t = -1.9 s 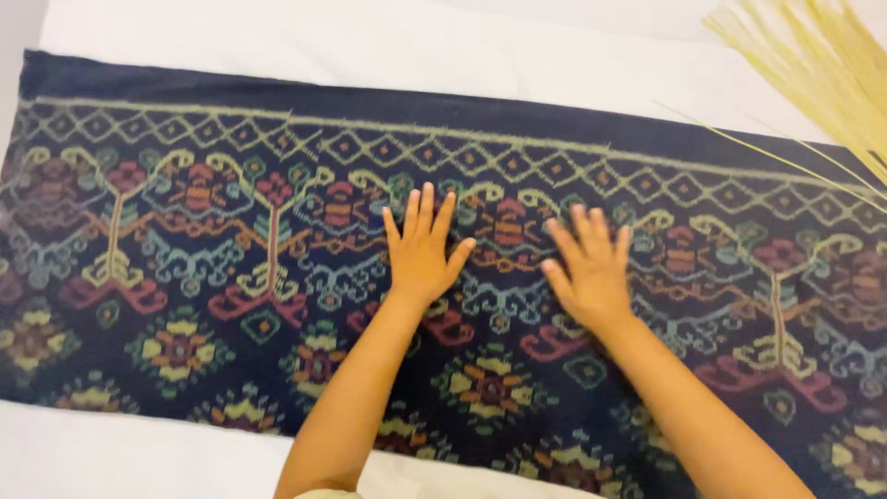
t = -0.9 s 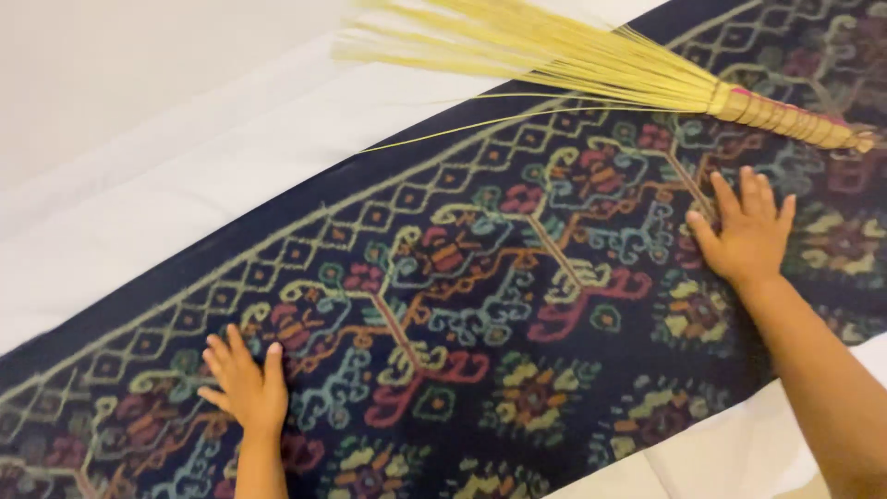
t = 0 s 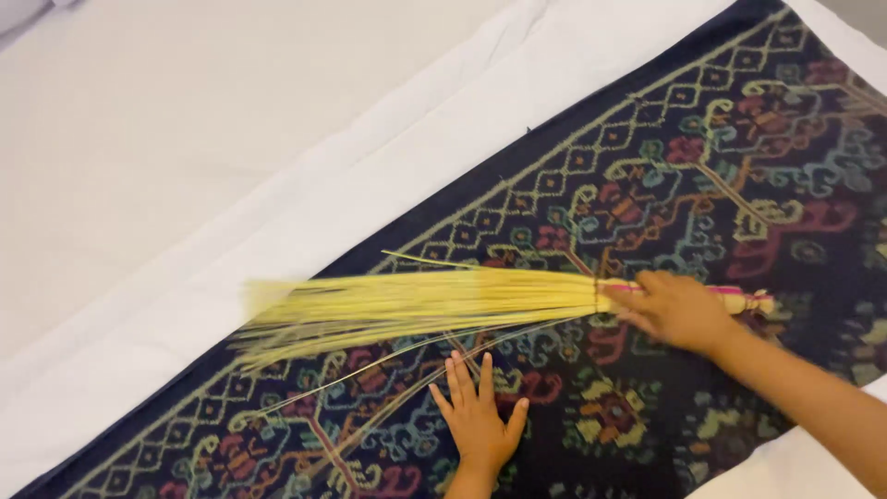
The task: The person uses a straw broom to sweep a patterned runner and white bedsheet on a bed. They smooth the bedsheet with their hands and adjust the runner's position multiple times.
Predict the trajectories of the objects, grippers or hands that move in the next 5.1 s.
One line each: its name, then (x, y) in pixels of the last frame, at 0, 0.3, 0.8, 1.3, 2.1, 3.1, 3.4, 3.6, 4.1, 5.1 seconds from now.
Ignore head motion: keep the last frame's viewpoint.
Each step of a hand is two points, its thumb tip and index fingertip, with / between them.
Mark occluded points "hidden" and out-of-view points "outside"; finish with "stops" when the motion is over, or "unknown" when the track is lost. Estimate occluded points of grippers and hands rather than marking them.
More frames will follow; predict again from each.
yellow straw broom: (513, 297) (602, 160) (664, 125) outside (507, 390) (485, 356) (485, 356) (485, 356) hidden hidden
navy patterned bed runner: (485, 347) (485, 347) (485, 347) (485, 347) (485, 347) (485, 347) (485, 347) (485, 347) (485, 347) outside
left hand: (524, 398)/(485, 354) (525, 405)/(485, 361) (527, 406)/(488, 362) (511, 396)/(475, 356) (487, 496)/(462, 441) outside outside outside outside outside
right hand: (627, 313)/(604, 285) (701, 203)/(702, 173) (744, 223)/(749, 182) outside (615, 453)/(613, 409) outside/(434, 484) outside/(457, 482) outside/(459, 478) outside outside

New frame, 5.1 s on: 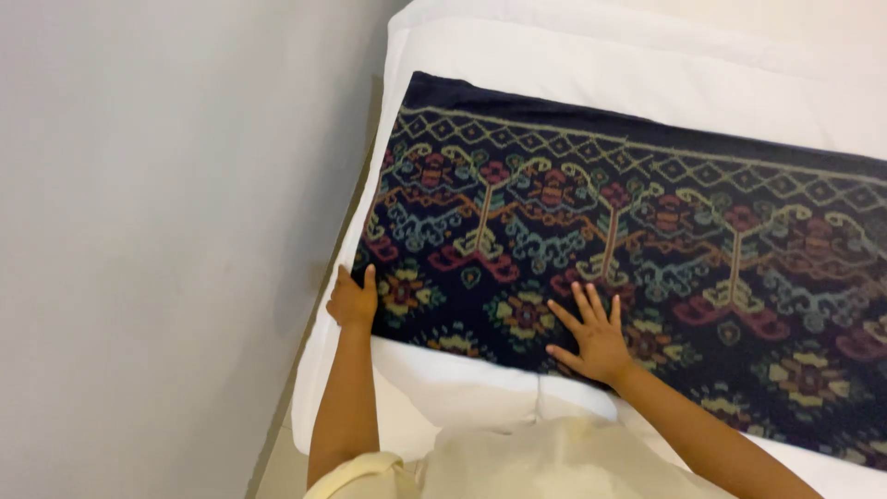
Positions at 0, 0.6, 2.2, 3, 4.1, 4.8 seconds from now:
navy patterned bed runner: (638, 263) (579, 247) (578, 246) (608, 259) (772, 294) (772, 294)
left hand: (373, 267)/(341, 268) (440, 251)/(412, 224) (337, 304)/(333, 320) (526, 282)/(513, 242) (568, 298)/(554, 257) (779, 329)/(767, 278)
right hand: (547, 351)/(549, 304) (471, 150)/(466, 119) (587, 114)/(603, 131) (588, 123)/(599, 110) (761, 335)/(784, 307) (775, 208)/(784, 178)

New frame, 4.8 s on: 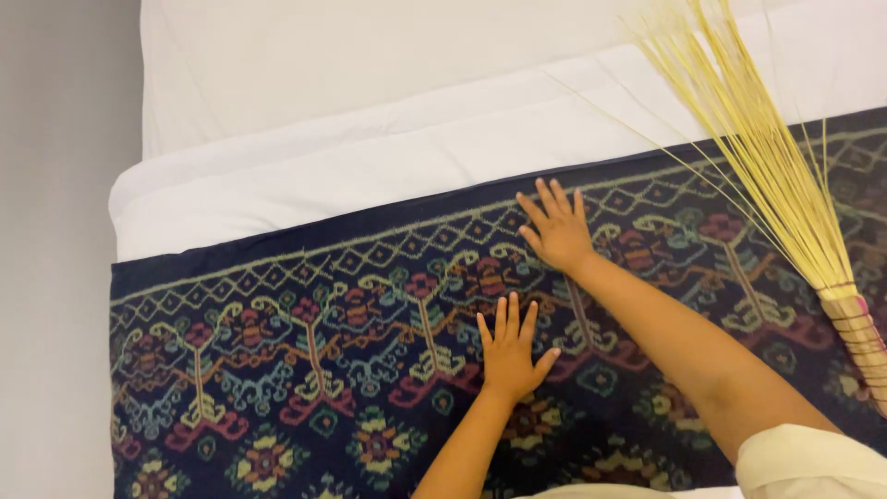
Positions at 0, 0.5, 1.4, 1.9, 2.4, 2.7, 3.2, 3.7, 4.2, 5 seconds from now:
yellow straw broom: (796, 208) (796, 208) (796, 208) (796, 208) (796, 208) (757, 204) outside (641, 66) stops
navy patterned bed runner: (527, 340) (517, 324) (565, 318) (565, 318) (565, 318) (565, 318) (565, 318) (565, 318) (565, 318) (755, 305)
left hand: (558, 352)/(534, 304) (560, 377)/(537, 326) (621, 444)/(623, 385) (588, 437)/(591, 387) (593, 434)/(597, 375) (687, 393)/(679, 344) (706, 391)/(687, 346) (840, 317)/(808, 276) (769, 332)/(761, 284) (780, 331)/(764, 287)
right hand: (523, 229)/(520, 197) (533, 165)/(542, 166) (618, 218)/(638, 186) (654, 395)/(668, 360) (669, 385)/(680, 345) (765, 322)/(768, 291) outside (802, 208)/(776, 170) outside (844, 98)/(844, 108)

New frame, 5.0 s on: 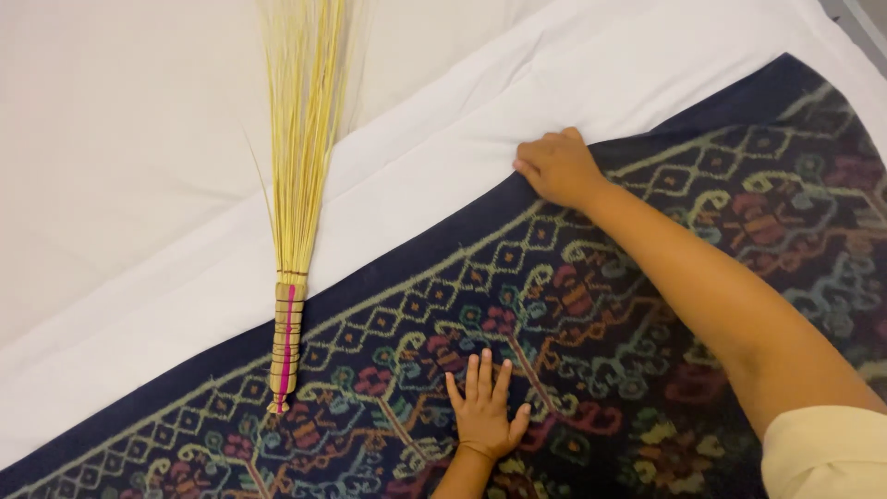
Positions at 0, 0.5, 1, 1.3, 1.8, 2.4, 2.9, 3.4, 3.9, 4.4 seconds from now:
navy patterned bed runner: (527, 360) (533, 353) (531, 339) (529, 349) (529, 349) (449, 370) (438, 346) (353, 395) stops
left hand: (527, 401)/(506, 360) (524, 404)/(504, 363) (523, 405)/(503, 362) (523, 410)/(501, 368) (520, 393)/(500, 352) (564, 457)/(540, 393) outside/(619, 471) outside (438, 474)/(404, 436) outside/(289, 485)
right hand: (516, 161)/(526, 165) (620, 129)/(638, 129) (694, 108)/(713, 85) (728, 101)/(767, 67) (598, 235)/(612, 191) outside outside (875, 283)/outside (466, 439)/(453, 398) (563, 424)/(567, 371)

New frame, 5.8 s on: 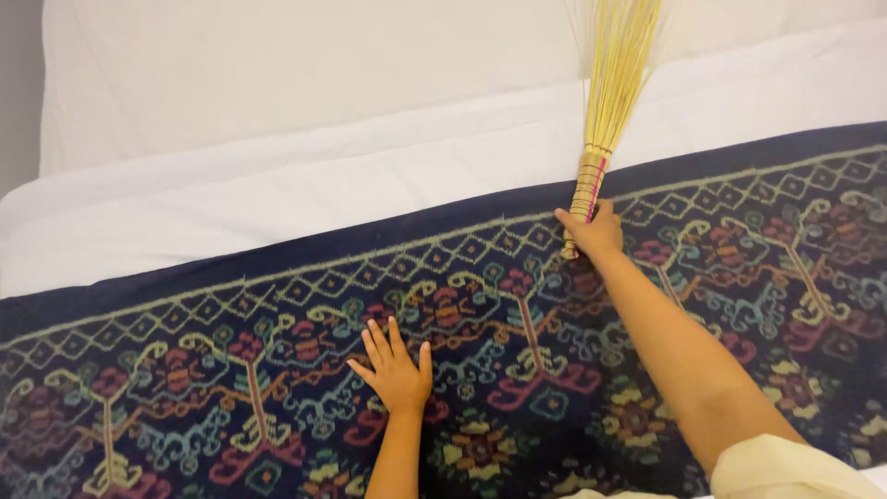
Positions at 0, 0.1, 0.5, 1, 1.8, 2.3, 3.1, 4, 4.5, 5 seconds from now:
yellow straw broom: (610, 111) (610, 103) (444, 240) outside outside (747, 77) outside outside outside outside
left hand: (427, 344)/(389, 320) (427, 343)/(389, 319) (425, 337)/(388, 314) (423, 377)/(389, 351) (555, 336)/(527, 301) (565, 275)/(538, 246) (563, 280)/(538, 253) (579, 380)/(567, 337) (540, 387)/(518, 347) (562, 384)/(541, 342)
right hand: (560, 215)/(597, 206) (573, 208)/(595, 200) (554, 355)/(555, 320) outside outside (719, 244)/(726, 200) (816, 153)/(808, 136) outside outside outside

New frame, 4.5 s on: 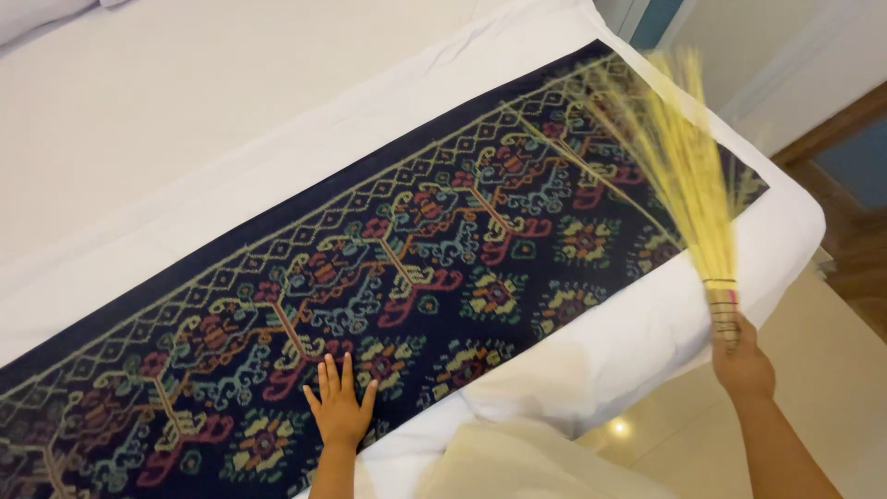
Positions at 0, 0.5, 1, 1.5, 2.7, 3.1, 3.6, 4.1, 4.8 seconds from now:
yellow straw broom: (705, 215) (400, 307) (138, 368) outside outside outside outside outside outside
navy patterned bed runner: (353, 298) (353, 298) (353, 298) (353, 298) (239, 421) (196, 424) (255, 382) stops
left hand: (375, 383)/(345, 355) (391, 373)/(361, 344) (193, 464)/(164, 457) outside outside outside outside (165, 491)/outside (324, 482)/(271, 453)
right hand: (716, 336)/(741, 317) (551, 313)/(578, 280) (363, 361)/(367, 333) (249, 442)/(224, 416) outside/(39, 376) outside (246, 351)/(235, 320) (302, 431)/(294, 407) (350, 432)/(358, 405)

